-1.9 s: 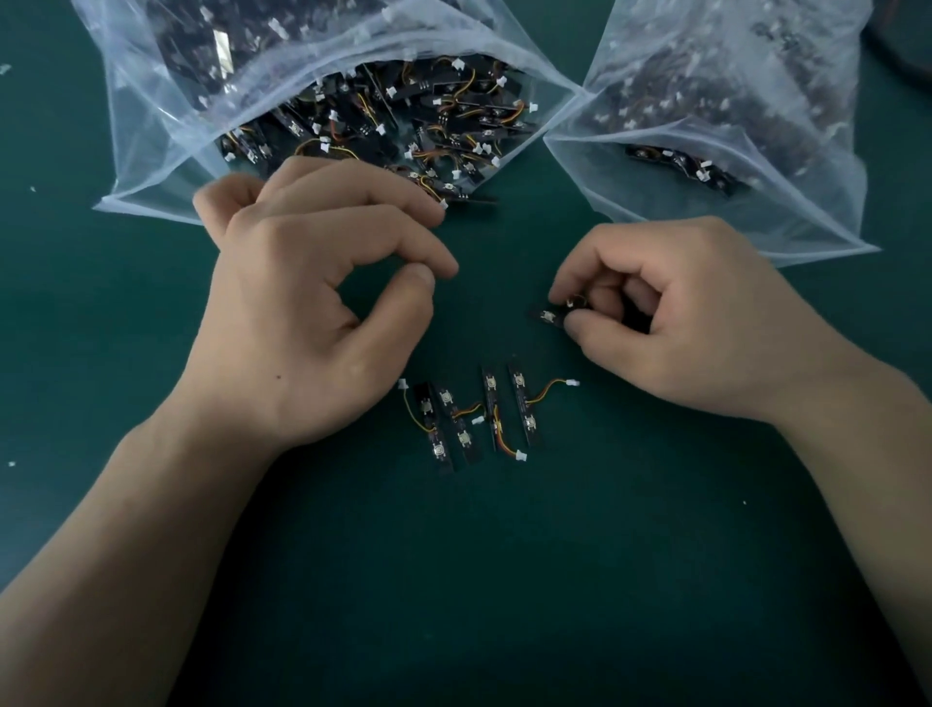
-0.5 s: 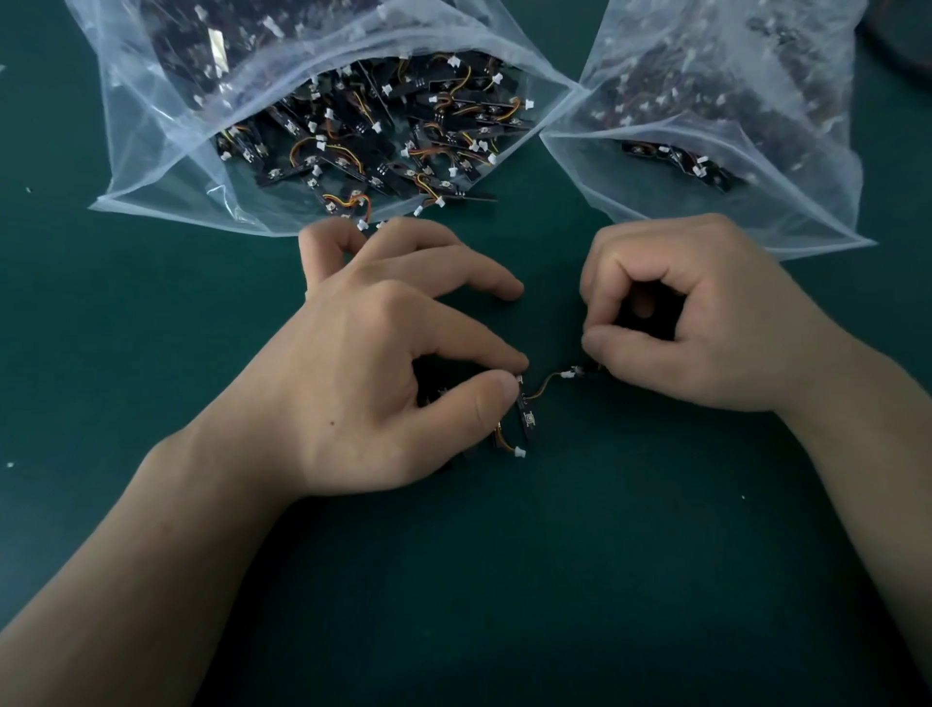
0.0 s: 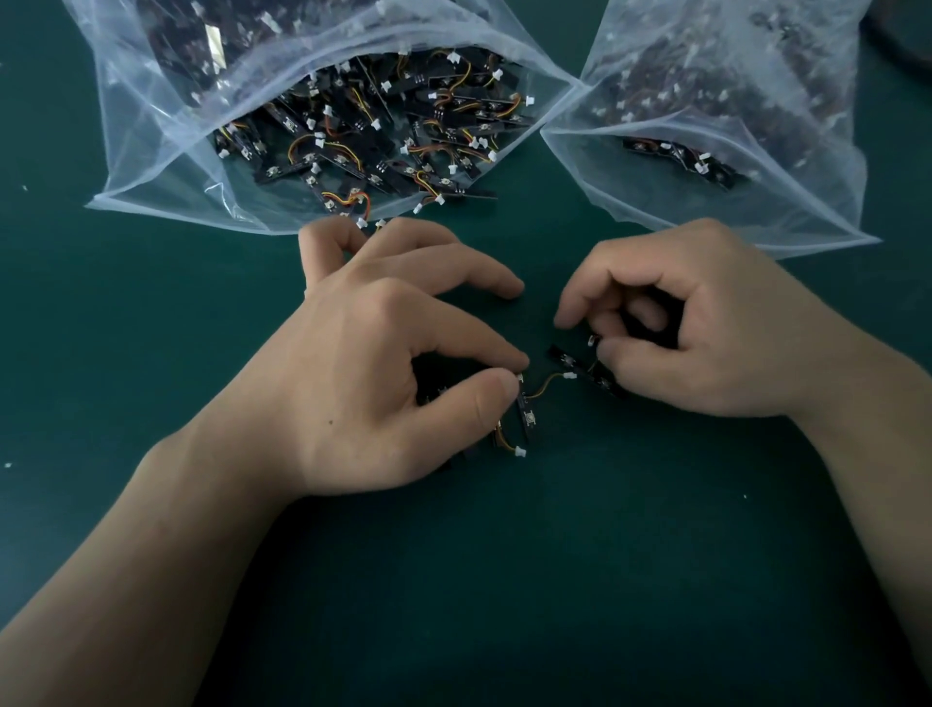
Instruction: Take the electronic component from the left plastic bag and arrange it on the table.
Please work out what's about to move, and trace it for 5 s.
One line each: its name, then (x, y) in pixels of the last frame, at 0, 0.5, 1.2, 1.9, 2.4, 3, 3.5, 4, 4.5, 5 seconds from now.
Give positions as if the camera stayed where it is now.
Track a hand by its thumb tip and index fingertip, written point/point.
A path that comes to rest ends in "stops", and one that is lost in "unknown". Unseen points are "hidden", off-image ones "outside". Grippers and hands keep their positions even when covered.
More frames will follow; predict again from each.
black circuit strip with orange wire: (582, 370) (577, 374) (562, 379) stops
black circuit strip with orange wire: hidden hidden hidden hidden hidden hidden (360, 224) (397, 199) (435, 208) (345, 200)
black circuit strip with orange wire: hidden hidden hidden hidden hidden hidden (330, 213) (379, 172) (405, 183) (399, 181)
black circuit strip with orange wire: hidden hidden hidden hidden hidden hidden (446, 190) (479, 180) (517, 141) (496, 164)
left hand: (517, 371)/(532, 376) (515, 371)/(531, 375) (516, 369)/(532, 373) (519, 370)/(531, 375) (400, 231)/(452, 233) (373, 235)/(392, 190) (348, 222)/(394, 166) (395, 160)/(387, 104) (421, 191)/(423, 158) (370, 196)/(388, 166)
right hand: (603, 350)/(565, 338) (579, 378)/(582, 372) (569, 403)/(554, 365) (578, 416)/(535, 360) (600, 352)/(564, 327) (500, 228)/(470, 189) (457, 194)/(457, 189) (491, 168)/(499, 183) (549, 132)/(517, 117) (534, 150)/(485, 92)

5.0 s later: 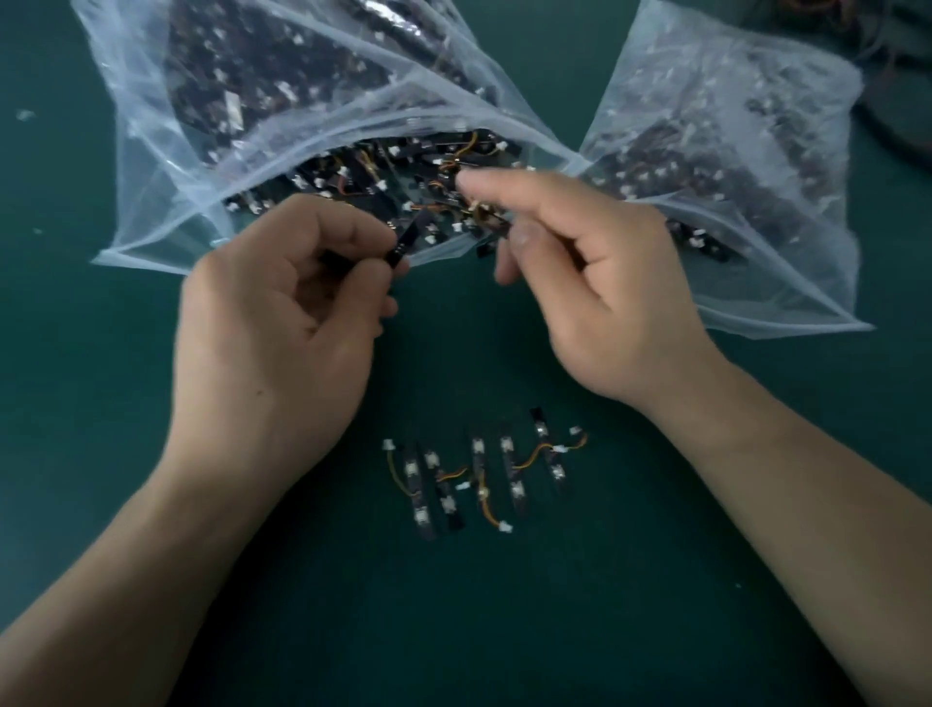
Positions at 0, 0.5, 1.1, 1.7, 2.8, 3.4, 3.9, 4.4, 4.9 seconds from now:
black circuit strip with orange wire: (344, 265) (358, 259) hidden hidden hidden hidden hidden hidden (390, 349)
black circuit strip with orange wire: (398, 249) (405, 243) (439, 282) (459, 306) (451, 333) (450, 342) (461, 348) stops
black circuit strip with orange wire: (495, 233) (485, 243) (471, 256) hidden (501, 299) (512, 314) (514, 321) stops
left hand: (369, 260)/(388, 236) (379, 262)/(397, 230) (407, 300)/(421, 264) (435, 320)/(460, 281) (471, 358)/(446, 320) (393, 268)/(408, 239) (411, 302)/(449, 316) (438, 339)/(437, 302) (365, 363)/(415, 336)
right hand: (532, 223)/(487, 168) (511, 258)/(464, 248) (488, 283)/(491, 259) (472, 287)/(458, 281) (467, 317)/(453, 304) (481, 317)/(449, 321) (482, 327)/(456, 327) (477, 328)/(458, 326) (470, 331)/(457, 329)

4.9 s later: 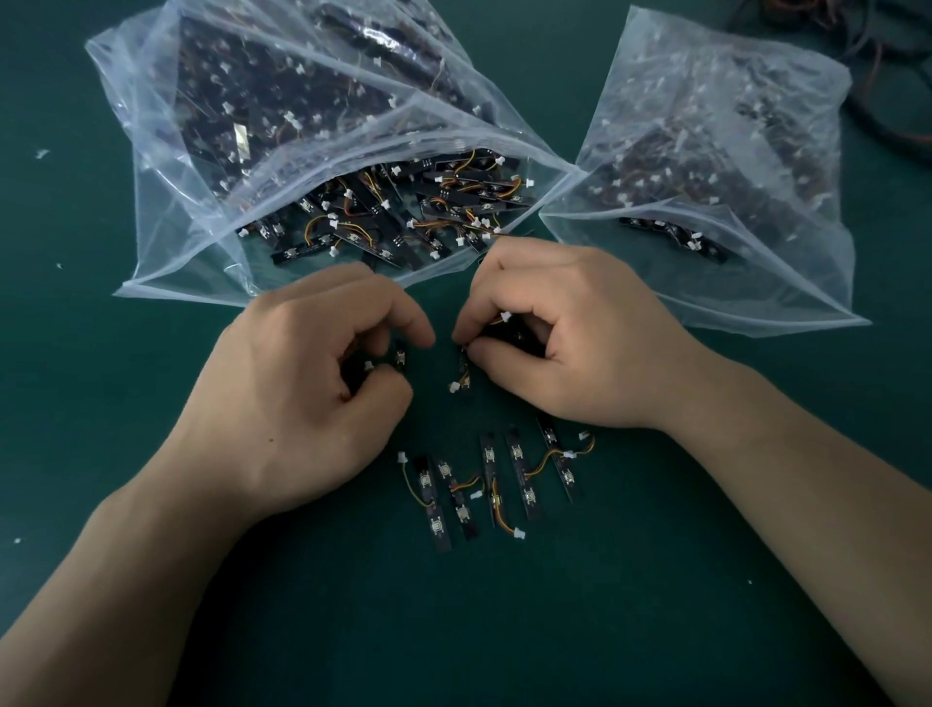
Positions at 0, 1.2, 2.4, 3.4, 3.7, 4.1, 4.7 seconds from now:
black circuit strip with orange wire: (400, 364) (414, 386) stops
black circuit strip with orange wire: (465, 363) (447, 382) (445, 390) (441, 392) stops
black circuit strip with orange wire: (520, 331) (518, 352) (493, 358) (470, 390) stops
left hand: (377, 379)/(424, 351) (402, 387)/(423, 365) (407, 384)/(447, 368) (435, 395)/(446, 381) (434, 398)/(445, 383) (427, 385)/(443, 356) (428, 388)/(442, 371)
right hand: (476, 343)/(464, 341) (456, 388)/(443, 354) (502, 358)/(485, 345) (485, 382)/(471, 348) (482, 385)/(467, 354) (500, 281)/(498, 239) (523, 266)/(512, 227)

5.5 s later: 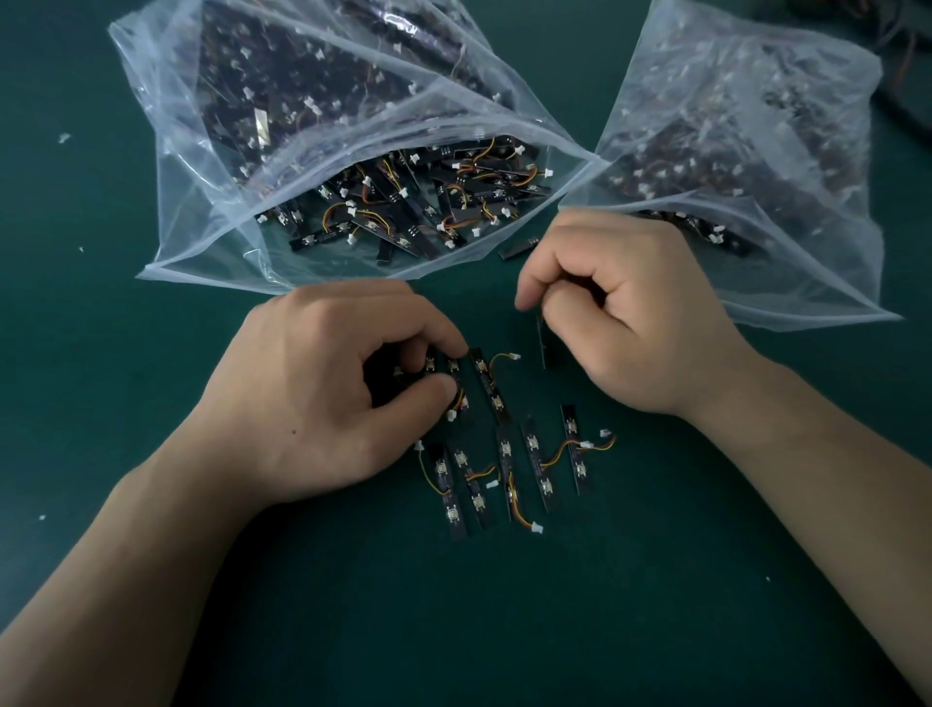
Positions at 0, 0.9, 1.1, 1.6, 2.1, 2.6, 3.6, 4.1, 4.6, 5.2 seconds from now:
black circuit strip with orange wire: (545, 332) (532, 317) (522, 327) (516, 366) (516, 365) (515, 363) (544, 330) (542, 306) (537, 345) (544, 357)
left hand: (445, 388)/(462, 362) (445, 387)/(462, 365) (445, 386)/(462, 364) (445, 385)/(462, 363) (433, 360)/(459, 345) (479, 419)/(491, 407) (481, 398)/(487, 402) (481, 395)/(487, 400) (479, 395)/(485, 401) (480, 392)/(493, 388)
right hand: (558, 286)/(524, 307) (511, 318)/(489, 308) (513, 317)/(501, 301) (508, 355)/(507, 338) (515, 347)/(503, 334) (512, 337)/(503, 327) (551, 334)/(520, 333) (548, 308)/(553, 303) (566, 296)/(525, 289) (565, 345)/(515, 332)

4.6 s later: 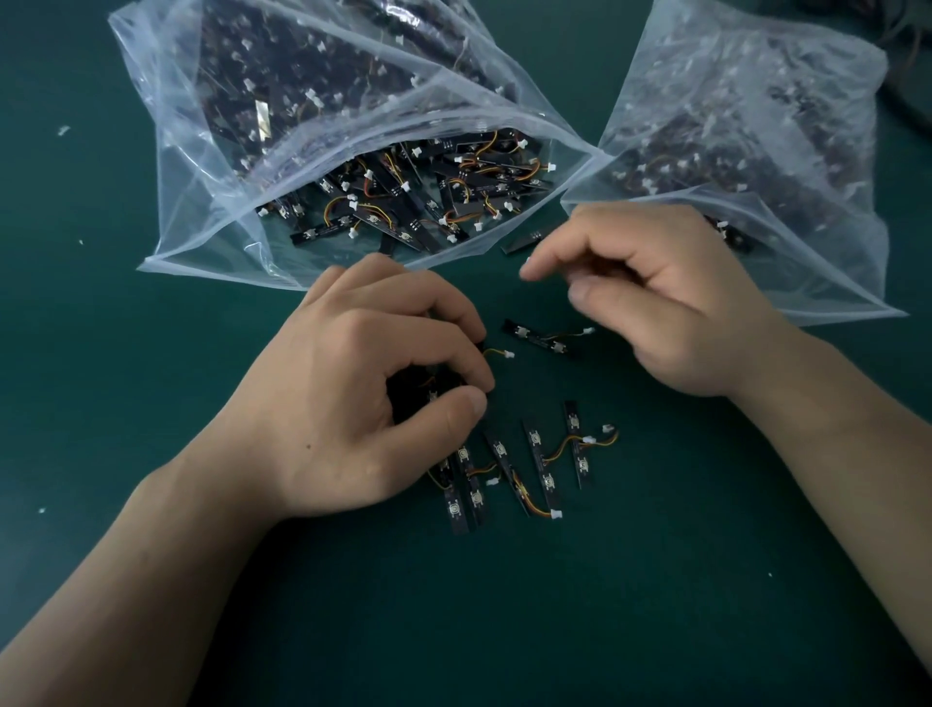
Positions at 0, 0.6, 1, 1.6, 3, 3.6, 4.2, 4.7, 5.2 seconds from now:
black circuit strip with orange wire: (540, 340) (548, 352) (551, 360) (545, 355) (554, 359) stops
black circuit strip with orange wire: hidden hidden hidden hidden (381, 295) (381, 295) (397, 272) (476, 322) (492, 315)
left hand: (483, 389)/(488, 395) (484, 386)/(497, 382) (477, 381)/(501, 374) (495, 381)/(498, 397) (364, 265)/(382, 253) (380, 286)/(387, 268) (385, 264)/(396, 266) (460, 299)/(437, 282) (438, 289)/(468, 268)
right hand: (570, 290)/(529, 283) (568, 339)/(518, 326) (559, 346)/(528, 323) (545, 347)/(525, 329) (557, 335)/(523, 311) (550, 335)/(521, 317) (546, 310)/(527, 296) (516, 322)/(515, 320) (490, 330)/(508, 311)

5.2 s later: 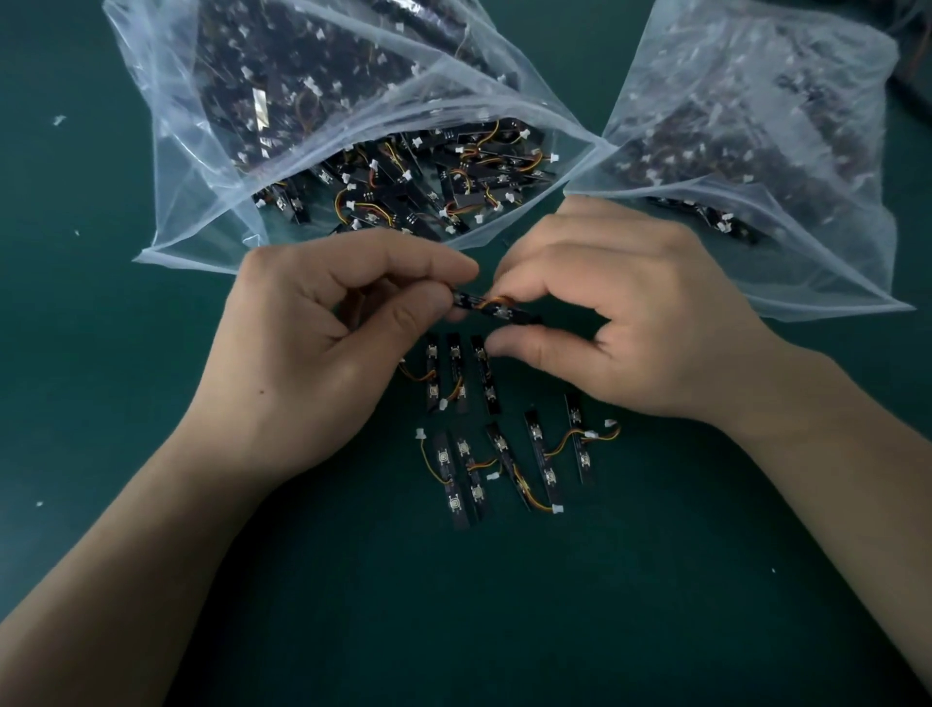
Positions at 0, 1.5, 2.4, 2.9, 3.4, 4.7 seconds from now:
black circuit strip with orange wire: (492, 308) (450, 308) (467, 315) (465, 348) (476, 363) (529, 360)
left hand: (438, 281)/(468, 259) (399, 288)/(437, 277) (418, 282)/(435, 269) (445, 302)/(455, 286) (446, 279)/(462, 269) (446, 293)/(463, 291)
right hand: (490, 323)/(509, 304) (490, 332)/(493, 301) (502, 290)/(512, 287) (489, 317)/(480, 309) (503, 327)/(500, 320) (547, 337)/(540, 324)

